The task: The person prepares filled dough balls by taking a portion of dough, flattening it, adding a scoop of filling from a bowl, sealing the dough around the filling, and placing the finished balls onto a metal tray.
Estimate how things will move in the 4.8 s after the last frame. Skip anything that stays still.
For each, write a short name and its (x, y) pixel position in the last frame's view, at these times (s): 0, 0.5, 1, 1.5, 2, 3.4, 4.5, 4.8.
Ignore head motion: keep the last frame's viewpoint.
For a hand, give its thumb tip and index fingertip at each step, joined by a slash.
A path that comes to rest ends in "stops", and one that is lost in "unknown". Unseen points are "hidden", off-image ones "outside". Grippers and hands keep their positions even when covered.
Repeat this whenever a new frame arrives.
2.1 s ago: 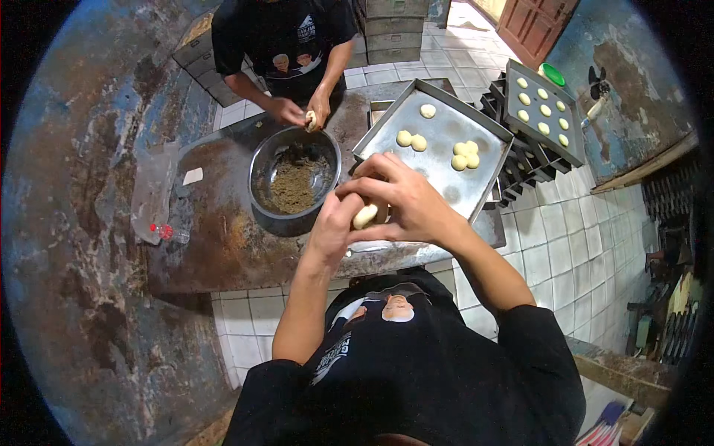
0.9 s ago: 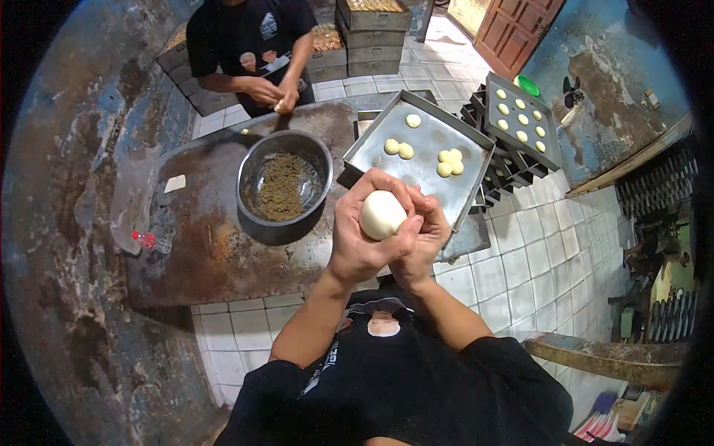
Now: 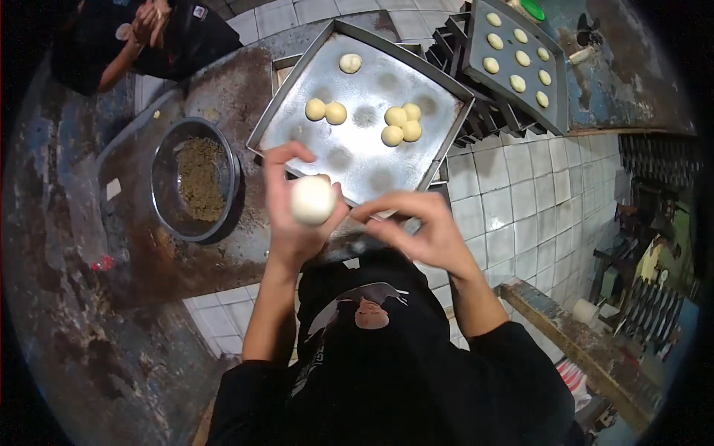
pale dough ball: (312, 200) (381, 187) stops
pale dough ball: (336, 113) (336, 113) (336, 113) (323, 164) (229, 201) (198, 242) (244, 212) (256, 185)
left hand: (344, 185)/(305, 155) (356, 204)/(332, 158) (342, 206)/(309, 176) (306, 170)/(297, 166) (185, 207)/(207, 193) (195, 251)/(188, 238) (214, 213)/(230, 196) (247, 185)/(227, 168)
right hand: (370, 244)/(361, 214) (383, 197)/(375, 176) (350, 153)/(345, 130) (330, 166)/(323, 160) (209, 177)/(215, 190) (185, 257)/(181, 230) (227, 245)/(206, 212) (267, 188)/(256, 175)

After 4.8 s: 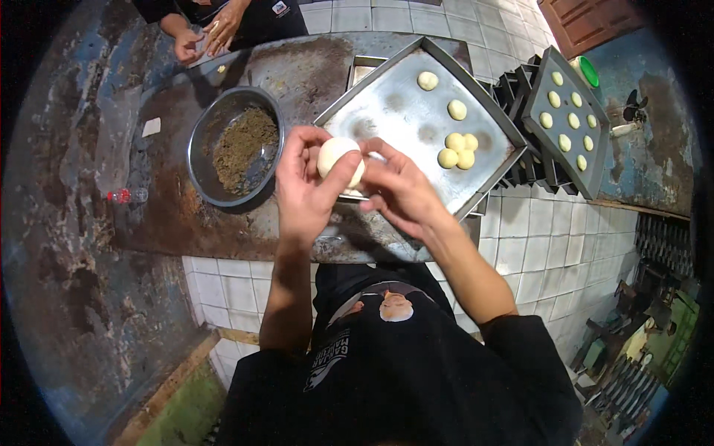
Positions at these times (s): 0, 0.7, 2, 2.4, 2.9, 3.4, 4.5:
pale dough ball: (339, 161) (386, 202) (395, 163) stops
pale dough ball: (464, 158) (464, 158) (465, 158) (466, 172) (433, 154) (289, 169) (203, 216)
left hand: (350, 156)/(332, 133) (432, 198)/(397, 153) (431, 190)/(429, 170) (453, 166)/(475, 139) (400, 120)/(427, 141) (240, 146)/(278, 158) (179, 216)/(196, 207)
right hand: (363, 165)/(350, 151) (420, 214)/(408, 198) (464, 172)/(465, 157) (468, 173)/(466, 171) (440, 161)/(444, 148) (287, 138)/(287, 155) (192, 226)/(199, 212)

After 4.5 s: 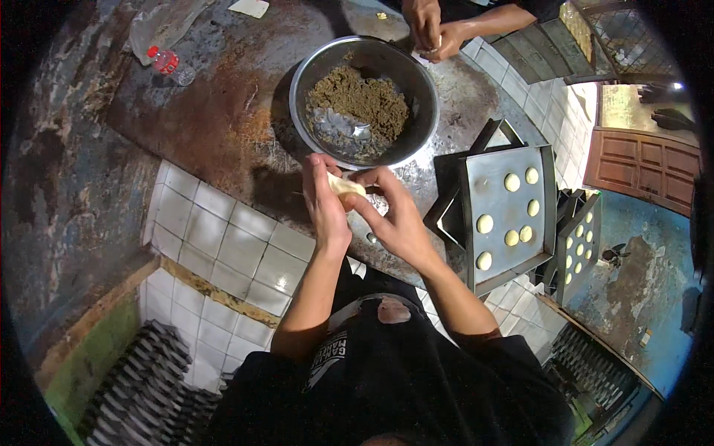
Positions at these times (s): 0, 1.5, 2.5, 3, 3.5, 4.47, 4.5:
pale dough ball: (345, 186) (313, 144) (403, 180) (432, 199) (490, 221) (571, 268) (573, 270)
left hand: (306, 163)/(332, 165) (329, 146)/(324, 137) (416, 197)/(418, 171) (439, 220)/(440, 186) (476, 209)/(484, 200) (582, 282)/(588, 269) (584, 283)/(591, 271)
right hand: (349, 201)/(358, 184) (400, 112)/(393, 103) (431, 213)/(439, 138) (454, 215)/(440, 184) (502, 231)/(505, 205) (557, 272)/(565, 253) (559, 276)/(566, 257)

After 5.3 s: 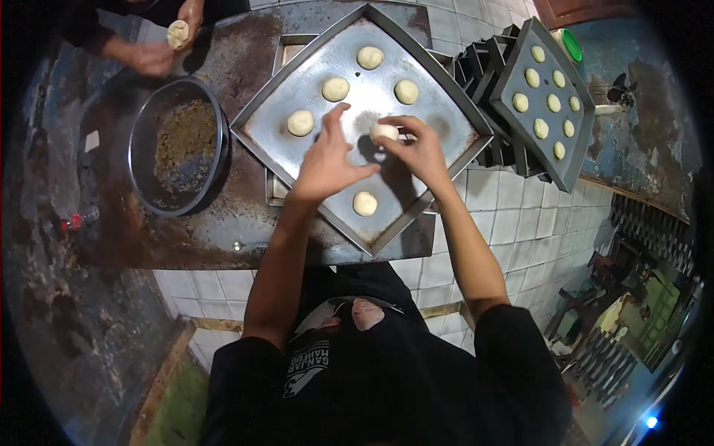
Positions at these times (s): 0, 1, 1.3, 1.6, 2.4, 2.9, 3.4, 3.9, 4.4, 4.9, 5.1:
pale dough ball: (384, 134) (367, 128) stops
pale dough ball: hidden (349, 163) (214, 208) (166, 255) (163, 233) (140, 226) (133, 252) (140, 261) (174, 256) (228, 229) (250, 256)
left hand: (371, 160)/(346, 108) (294, 160)/(308, 156) (186, 175)/(213, 187) (178, 221)/(175, 211) (176, 232)/(159, 215) (157, 223)/(148, 211) (152, 260)/(149, 228) (147, 246)/(156, 227) (198, 257)/(200, 226) (244, 237)/(207, 193) (288, 240)/(252, 201)
right hand: (382, 144)/(383, 122) (358, 167)/(363, 159) (218, 183)/(225, 176) (142, 247)/(148, 241) (205, 150)/(215, 148) (140, 229)/(137, 216) (134, 265)/(121, 243) (147, 278)/(117, 249) (206, 270)/(162, 233) (269, 213)/(245, 191) (290, 254)/(267, 197)

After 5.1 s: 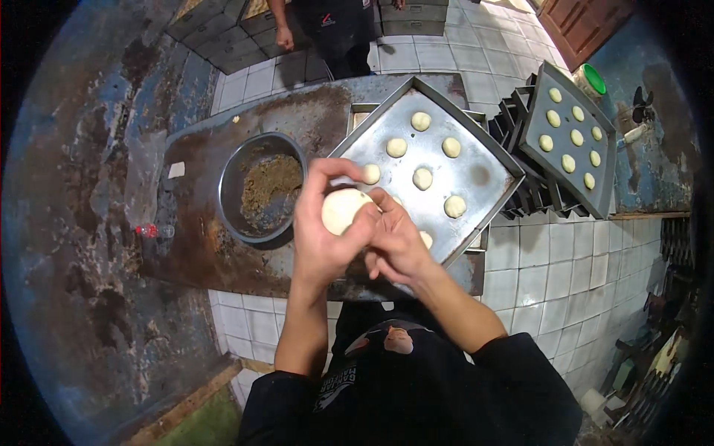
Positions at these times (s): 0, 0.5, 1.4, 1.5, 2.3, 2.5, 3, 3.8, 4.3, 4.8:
pale dough ball: (346, 212) (403, 232) hidden hidden (590, 152) stops
pale dough ball: hidden hidden hidden hidden hidden hidden (412, 160) (353, 222) (266, 261) (253, 255)
left hand: (371, 204)/(351, 179) (474, 227)/(436, 177) (406, 215)/(387, 178) (383, 230)/(365, 200) (357, 241)/(346, 226) (361, 248)/(351, 234) (371, 271)/(360, 250) (329, 205)/(350, 214) (275, 242)/(270, 236) (258, 256)/(255, 245)
right hand: (368, 226)/(356, 191) (419, 222)/(414, 204) (459, 179)/(474, 155) (455, 176)/(474, 153) (465, 272)/(466, 264) (443, 272)/(445, 250) (415, 187)/(415, 173) (348, 233)/(350, 222) (230, 248)/(237, 248) (282, 199)/(277, 192)

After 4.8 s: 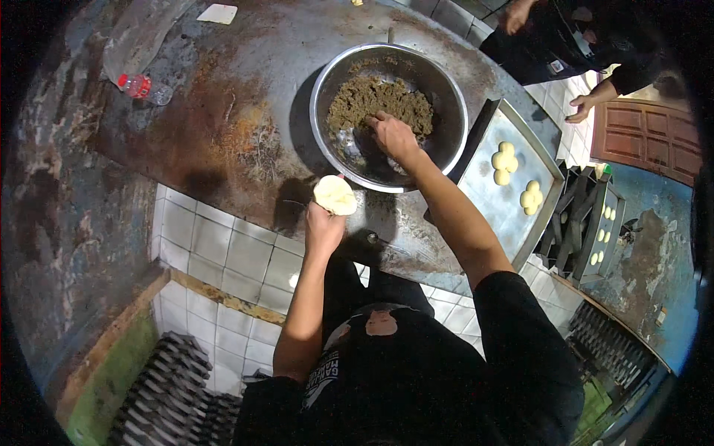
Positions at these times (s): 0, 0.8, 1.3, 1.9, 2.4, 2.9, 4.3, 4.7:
pale dough ball: (335, 195) (358, 181) (468, 231) (546, 249) (556, 267) (488, 218) (462, 203) (462, 203)
pale dough ball: (502, 177) (502, 177) (502, 177) (502, 177) (502, 177) (502, 177) (493, 187) (392, 184)
left hand: (346, 202)/(343, 182) (379, 193)/(366, 169) (482, 253)/(475, 216) (555, 260)/(550, 237) (573, 279)/(579, 250) (484, 235)/(481, 194) (500, 165)/(486, 160) (395, 167)/(386, 144)
right hand: (375, 131)/(370, 119) (386, 203)/(376, 189) (488, 245)/(489, 222) (556, 258)/(547, 239) (561, 269)/(564, 251) (490, 227)/(491, 211) (526, 210)/(520, 202) (423, 168)/(409, 155)

